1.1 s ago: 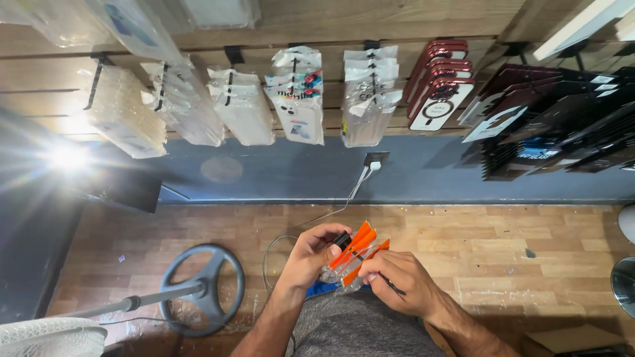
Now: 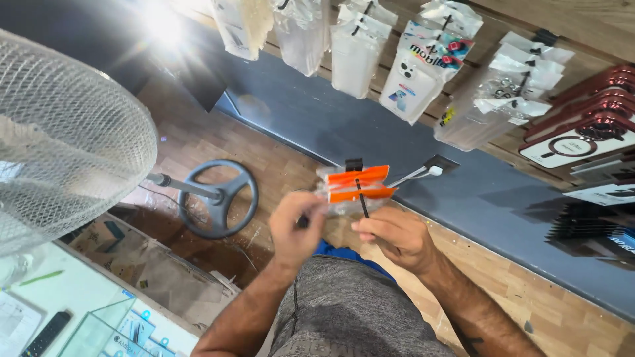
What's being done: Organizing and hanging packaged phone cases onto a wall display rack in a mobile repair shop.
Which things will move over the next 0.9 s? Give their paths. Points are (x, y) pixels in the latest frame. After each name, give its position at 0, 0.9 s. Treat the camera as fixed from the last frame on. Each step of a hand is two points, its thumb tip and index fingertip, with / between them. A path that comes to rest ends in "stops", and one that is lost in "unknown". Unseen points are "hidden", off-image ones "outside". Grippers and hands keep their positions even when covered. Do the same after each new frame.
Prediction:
bunch of orange-topped phone case packs on a black hook: (355, 188) (257, 130)
left hand: (330, 204)/(327, 196) (243, 125)/(239, 125)
right hand: (359, 237)/(353, 228) (309, 206)/(302, 168)

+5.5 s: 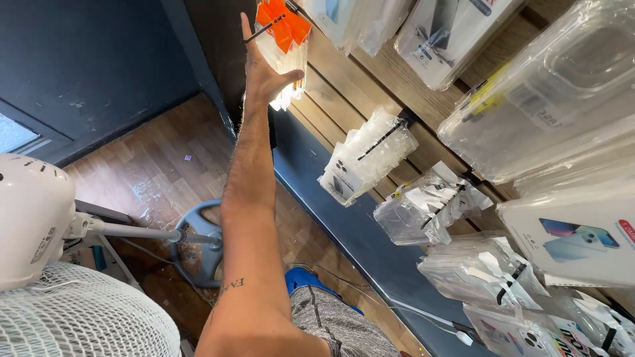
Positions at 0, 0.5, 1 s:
bunch of orange-topped phone case packs on a black hook: (283, 42) (273, 51) (280, 90)
left hand: (303, 68)/(242, 17) (288, 69)/(233, 30) (293, 90)/(281, 76)

